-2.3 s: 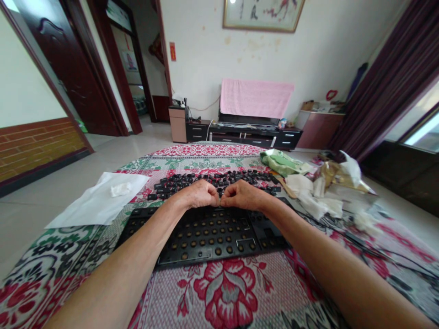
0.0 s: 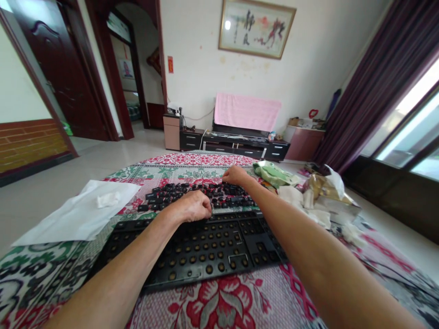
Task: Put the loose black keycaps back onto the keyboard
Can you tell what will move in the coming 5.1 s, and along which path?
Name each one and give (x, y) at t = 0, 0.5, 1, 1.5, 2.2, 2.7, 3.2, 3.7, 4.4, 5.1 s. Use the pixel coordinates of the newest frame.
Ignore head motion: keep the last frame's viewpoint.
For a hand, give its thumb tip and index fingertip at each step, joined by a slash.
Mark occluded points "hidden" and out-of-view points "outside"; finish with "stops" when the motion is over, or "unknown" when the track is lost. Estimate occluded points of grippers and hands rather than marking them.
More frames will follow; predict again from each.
black keycap: (224, 180) (222, 176) (229, 195) (226, 200) (220, 211) (219, 216) (219, 217) hidden hidden hidden
left hand: (209, 215)/(211, 216) (209, 215)/(211, 216) (209, 214)/(209, 216) (223, 202)/(222, 205) (215, 206)/(213, 212) (217, 213)/(215, 214) stops
right hand: (225, 179)/(224, 178) (223, 175)/(222, 178) (233, 192)/(229, 194) (227, 197)/(226, 202) (226, 214)/(223, 215) (225, 216)/(221, 217) (224, 217)/(222, 218) (235, 181)/(232, 181) (230, 180)/(229, 181) (233, 178)/(229, 178)

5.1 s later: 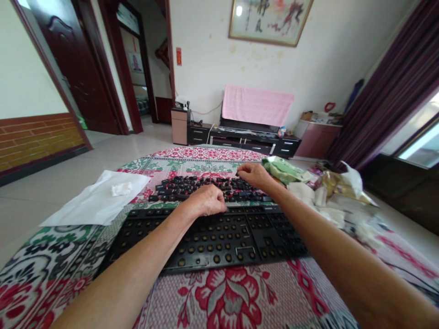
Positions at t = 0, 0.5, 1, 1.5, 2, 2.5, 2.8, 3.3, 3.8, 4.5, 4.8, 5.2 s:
black keycap: (237, 174) (234, 193) (230, 198) (233, 207) (234, 210) (234, 209) (234, 210) (234, 210) hidden hidden hidden hidden
black keycap: hidden hidden hidden hidden hidden hidden hidden hidden hidden (242, 173) (238, 204) (238, 208)
left hand: (224, 208)/(223, 210) (227, 204)/(227, 204) (228, 199)/(226, 205) (227, 201)/(227, 205) (234, 208)/(229, 208) stops
right hand: (241, 172)/(237, 173) (238, 195)/(234, 196) (235, 203)/(230, 199) (240, 210)/(237, 211) (239, 211)/(237, 211) (240, 210)/(235, 210) (239, 209)/(236, 210) (241, 209)/(238, 212) (246, 175)/(242, 174) (245, 174)/(241, 176) (244, 204)/(238, 204) (246, 209)/(239, 209)

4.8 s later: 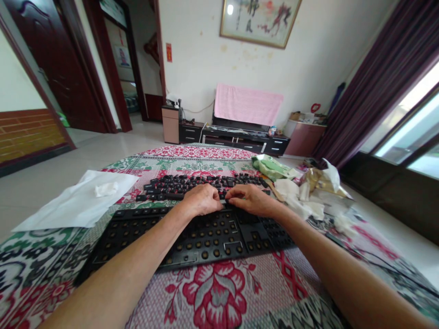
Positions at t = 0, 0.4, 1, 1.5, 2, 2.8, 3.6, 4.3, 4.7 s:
black keycap: hidden hidden hidden hidden hidden (236, 175) (234, 175) (235, 204) (235, 206)
left hand: (222, 206)/(218, 206) (221, 205)/(218, 206) (225, 204)/(218, 206) stops
right hand: (232, 200)/(227, 200) (234, 205)/(228, 205) (234, 206)/(228, 207) (233, 204)/(229, 205) (233, 205)/(231, 206) (243, 175)/(240, 175) (238, 173)/(235, 173) (240, 204)/(235, 204) (242, 206)/(236, 207)

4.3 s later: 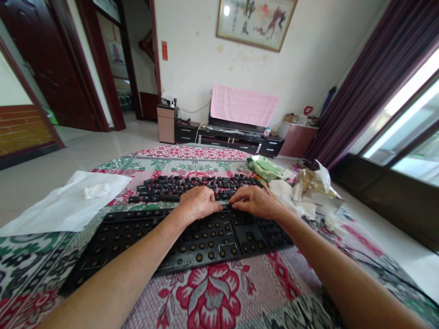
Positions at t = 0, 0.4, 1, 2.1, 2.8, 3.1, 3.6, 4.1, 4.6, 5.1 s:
black keycap: (230, 205) (230, 207) (230, 206) (231, 207) (231, 205) (232, 204) (233, 204) (231, 197) (230, 190) (229, 191)
left hand: (223, 206)/(213, 206) (223, 206)/(213, 207) (223, 207)/(213, 208) (223, 207)/(213, 208) (235, 210)/(232, 206) (234, 209)/(231, 207) (233, 209)/(232, 206) (232, 201)/(230, 203) (230, 193)/(228, 195) (228, 194)/(227, 195)
right hand: (235, 205)/(230, 205) (237, 207)/(231, 208) (237, 205)/(229, 206) (235, 205)/(234, 208) (237, 204)/(234, 207) (241, 202)/(235, 206) (241, 205)/(236, 207) (238, 196)/(233, 200) (235, 196)/(228, 190) (238, 193)/(228, 190)

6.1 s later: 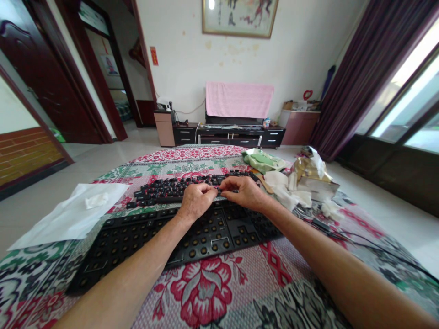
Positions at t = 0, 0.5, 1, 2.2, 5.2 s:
black keycap: (219, 190) (219, 191) (225, 194) (225, 202) hidden
left hand: (215, 190)/(217, 195) (214, 191)/(217, 196) (215, 191)/(217, 196) (223, 199)/(222, 201) (220, 198)/(221, 203)
right hand: (225, 194)/(222, 191) (225, 194)/(221, 192) (230, 195)/(226, 195) (228, 200)/(226, 202) unknown

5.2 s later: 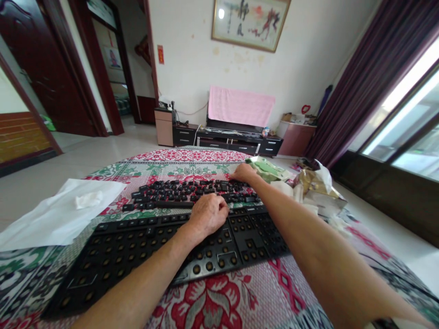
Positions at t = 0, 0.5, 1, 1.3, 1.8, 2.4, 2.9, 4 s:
black keycap: hidden (231, 171) (228, 192) (227, 194) (227, 194) (230, 196) (229, 195) (236, 208)
left hand: (227, 206)/(227, 211) (226, 206)/(227, 210) (223, 195)/(227, 188) (222, 195)/(228, 189) (224, 198)/(227, 190) (227, 197)/(231, 192) (226, 197)/(230, 194) (229, 205)/(232, 205)

